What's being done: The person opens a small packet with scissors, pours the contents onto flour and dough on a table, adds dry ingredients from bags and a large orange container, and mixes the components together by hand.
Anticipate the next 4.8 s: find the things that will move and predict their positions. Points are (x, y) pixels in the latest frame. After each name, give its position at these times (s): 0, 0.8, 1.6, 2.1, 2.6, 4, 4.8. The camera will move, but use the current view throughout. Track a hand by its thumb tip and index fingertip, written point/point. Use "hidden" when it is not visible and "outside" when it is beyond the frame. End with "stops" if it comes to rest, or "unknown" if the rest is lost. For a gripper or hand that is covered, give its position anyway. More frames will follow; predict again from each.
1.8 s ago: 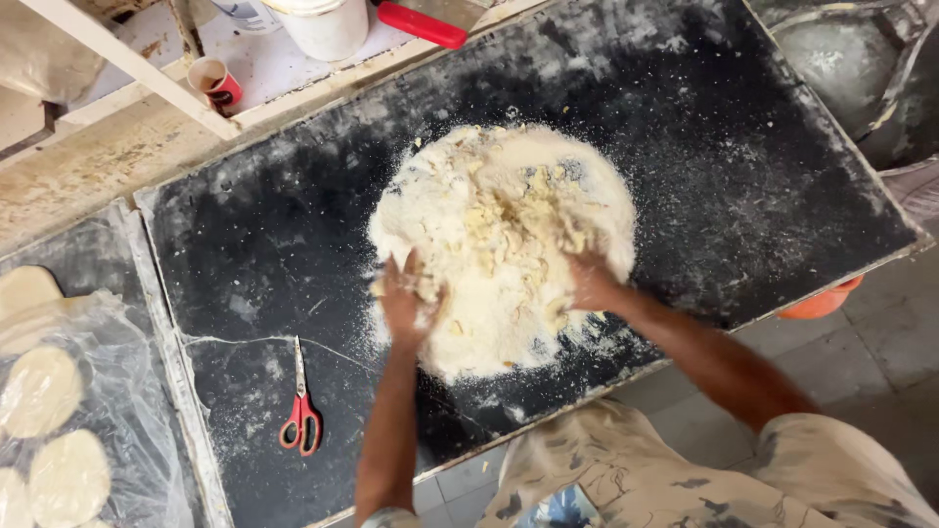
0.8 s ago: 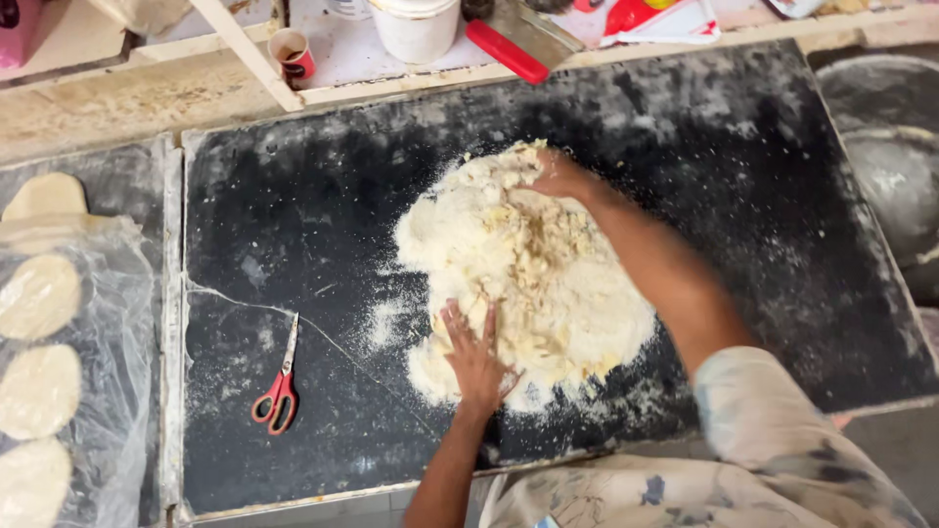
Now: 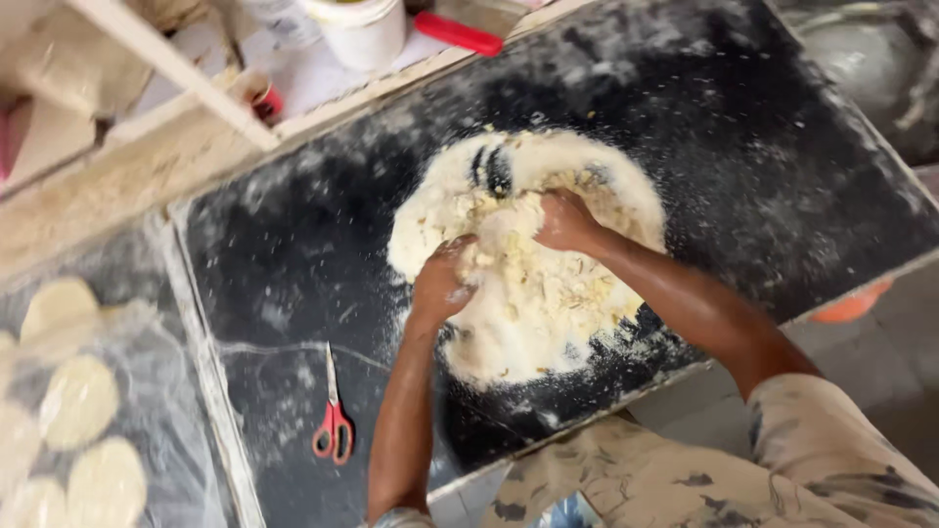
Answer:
left hand: (474, 282)/(474, 241) (499, 284)/(490, 224) (497, 249)/(448, 227) (505, 236)/(474, 220) (478, 203)/(471, 178) (415, 232)/(399, 215) (539, 261)/(494, 206)
right hand: (537, 233)/(536, 210) (543, 241)/(546, 240) (543, 233)/(560, 193) (525, 229)/(515, 211) (574, 289)/(566, 244) (550, 200)/(539, 164) (533, 283)/(510, 220)

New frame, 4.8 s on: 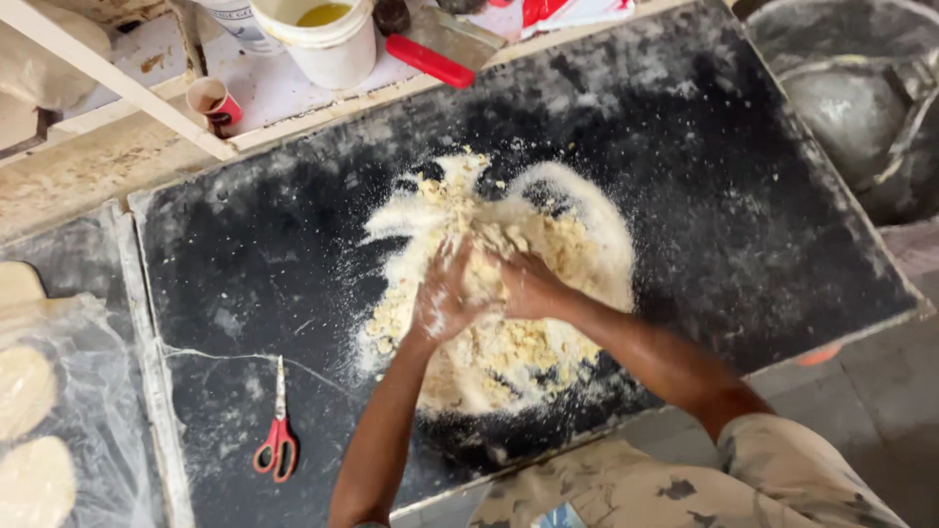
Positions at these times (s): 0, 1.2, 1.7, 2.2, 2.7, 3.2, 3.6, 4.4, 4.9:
pile of flour and crumbly dough: (496, 286) (502, 300) (485, 293) (491, 304) (491, 295) (479, 301) (484, 292) stops
left hand: (501, 301)/(462, 239) (465, 300)/(444, 266) (459, 273)/(442, 244) (478, 254)/(473, 216) (476, 237)/(475, 222) (433, 281)/(430, 267) (455, 270)/(440, 245) (485, 287)/(490, 250) (472, 251)/(465, 227)
right hand: (496, 319)/(479, 253) (570, 271)/(567, 242) (495, 269)/(505, 229) (445, 402)/(474, 349) (502, 298)/(493, 268) (513, 279)/(524, 243) (518, 239)/(525, 211) (524, 326)/(517, 271) (499, 270)/(522, 239)

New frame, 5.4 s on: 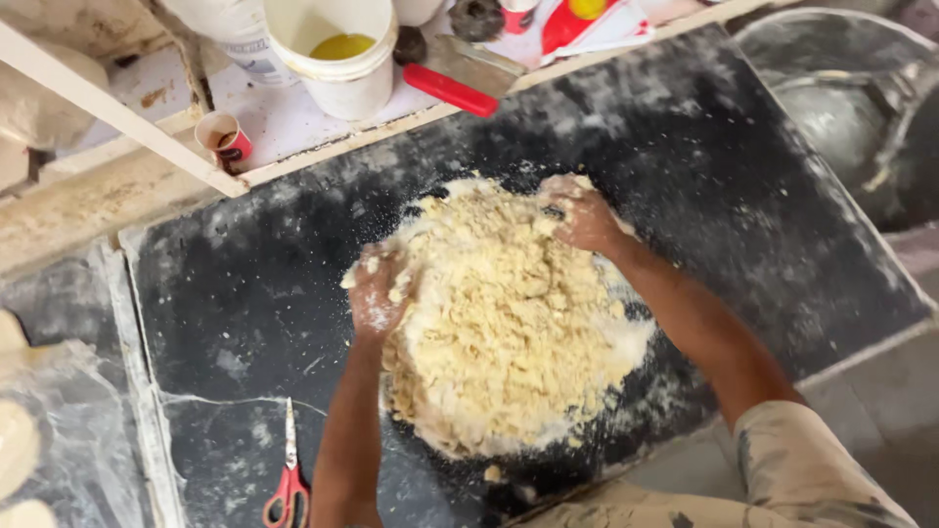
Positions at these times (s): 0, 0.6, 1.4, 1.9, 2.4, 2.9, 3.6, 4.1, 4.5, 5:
left hand: (412, 264)/(400, 243) (454, 237)/(445, 216) (465, 305)/(475, 269) (499, 312)/(479, 265) (464, 344)/(438, 318) (489, 290)/(469, 260) (456, 297)/(439, 260) (421, 307)/(408, 288) (450, 272)/(426, 249) (451, 276)/(448, 262)
right hand: (548, 225)/(539, 191) (495, 262)/(465, 224) (539, 316)/(513, 273) (523, 294)/(536, 266) (518, 433)/(530, 362) (545, 304)/(528, 262) (430, 451)/(418, 423) (531, 356)/(517, 323) (544, 382)/(555, 310) (519, 295)/(519, 251)

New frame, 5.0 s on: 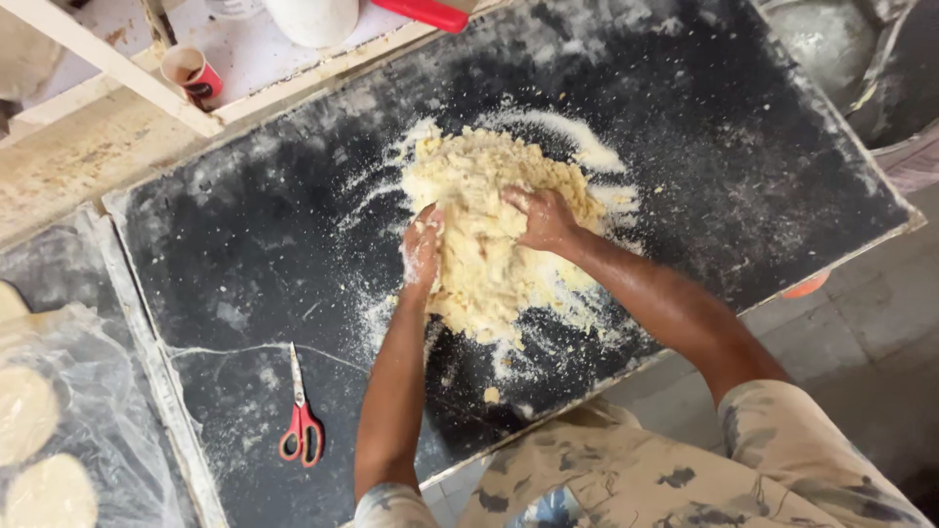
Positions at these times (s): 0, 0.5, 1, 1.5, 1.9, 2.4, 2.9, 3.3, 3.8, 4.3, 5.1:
left hand: (438, 210)/(433, 198) (423, 158)/(399, 141) (476, 169)/(469, 161) (449, 231)/(441, 211) (436, 273)/(398, 265) (479, 239)/(451, 204) (515, 200)/(489, 183) (482, 192)/(477, 179) (454, 145)/(459, 139) (470, 200)/(473, 185) (411, 165)/(390, 146)
right hand: (507, 226)/(503, 182) (553, 275)/(567, 221) (519, 242)/(524, 205) (499, 219)/(506, 171) (519, 167)/(515, 121) (519, 269)/(503, 208) (544, 239)/(524, 193) (514, 233)/(524, 188) (495, 322)/(512, 259) (524, 228)/(527, 183) (524, 122)/(516, 91)

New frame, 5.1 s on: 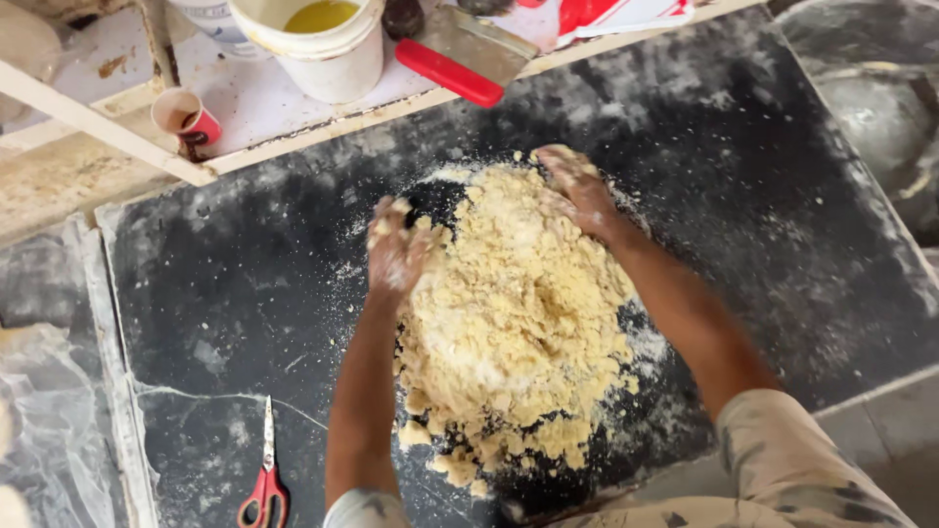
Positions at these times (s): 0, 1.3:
left hand: (421, 227)/(402, 201) (508, 275)/(480, 279)
right hand: (548, 194)/(543, 160) (549, 295)/(545, 270)

